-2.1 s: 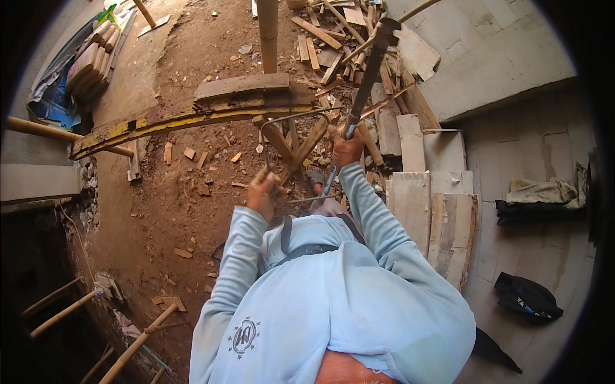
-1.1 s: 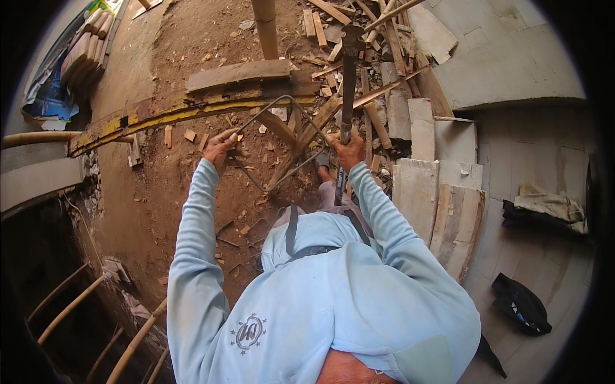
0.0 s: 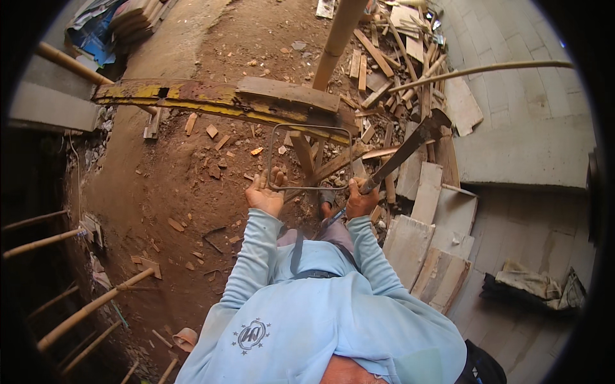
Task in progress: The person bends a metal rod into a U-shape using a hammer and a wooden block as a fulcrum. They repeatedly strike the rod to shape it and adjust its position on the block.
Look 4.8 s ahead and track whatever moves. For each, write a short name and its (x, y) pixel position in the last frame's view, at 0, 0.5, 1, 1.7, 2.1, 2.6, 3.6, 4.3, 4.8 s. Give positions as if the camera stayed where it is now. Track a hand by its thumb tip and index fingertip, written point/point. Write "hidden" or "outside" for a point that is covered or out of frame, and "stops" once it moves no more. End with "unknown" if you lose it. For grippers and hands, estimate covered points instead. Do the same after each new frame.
bent rectangular metal rod: (310, 156) (333, 103) (285, 128) (366, 209) (371, 223) (317, 184) (290, 182) (343, 181) (364, 158)
long steel rebar bending tool: (386, 169) (416, 196) (421, 187) (363, 172) (374, 185) (405, 211) (345, 174) (361, 162) (372, 151)
left hand: (255, 177)/(268, 169) (275, 115)/(285, 107) (174, 106)/(211, 97) (253, 142)/(290, 165) (265, 152)/(293, 210) (192, 103)/(206, 160) (217, 160)/(252, 188) (254, 165)/(294, 208) (289, 151)/(310, 197)
right hand: (353, 181)/(356, 182) (356, 171)/(360, 180) (385, 196)/(388, 204) (340, 222)/(351, 220) (356, 253)/(372, 244) (380, 249)/(389, 248) (345, 229)/(357, 208) (356, 205)/(372, 194) (374, 178)/(392, 178)

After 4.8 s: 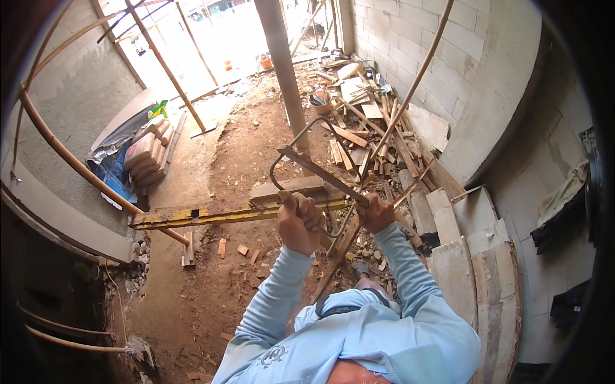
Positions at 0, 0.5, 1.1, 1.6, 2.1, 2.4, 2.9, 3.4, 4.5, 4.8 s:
bent rectangular metal rod: (316, 178) (320, 175) (281, 185) (305, 196) (319, 209) (321, 212) (328, 220) (329, 220) (328, 223) (315, 218)
long steel rebar bending tool: (344, 188) (352, 179) (363, 174) (357, 163) (366, 180) (369, 182) (371, 189) (370, 199) (362, 205) (353, 211)
left hand: (278, 190)/(300, 213) (285, 191)/(304, 217) (238, 203)/(257, 222) (260, 226)/(269, 220) (291, 232)/(292, 227) (294, 237)/(294, 229) (299, 247)/(299, 236) (289, 227)/(291, 219) (304, 230)/(300, 225) (293, 226)/(288, 220)
right hand: (354, 205)/(368, 199) (364, 193)/(380, 186) (350, 208)/(359, 208) (341, 193)/(343, 186) (353, 198)/(354, 195) (356, 205)/(358, 202) (361, 209)/(361, 207) (361, 223)/(361, 210) (355, 226)/(358, 225) (341, 225)/(344, 226)

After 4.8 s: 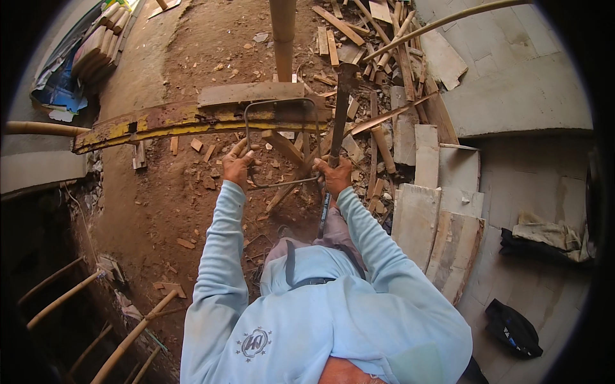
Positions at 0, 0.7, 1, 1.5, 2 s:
long steel rebar bending tool: (336, 144) (327, 144) (322, 152) (373, 113) (371, 140)
left hand: (252, 151)/(247, 139) (246, 137)/(247, 134) (249, 139)/(253, 141) (251, 137)/(261, 159) (251, 138)/(257, 164)
right hand: (317, 159)/(320, 160) (309, 155)/(313, 159) (306, 156)/(310, 164) (365, 139)/(373, 143) (376, 150)/(383, 145)

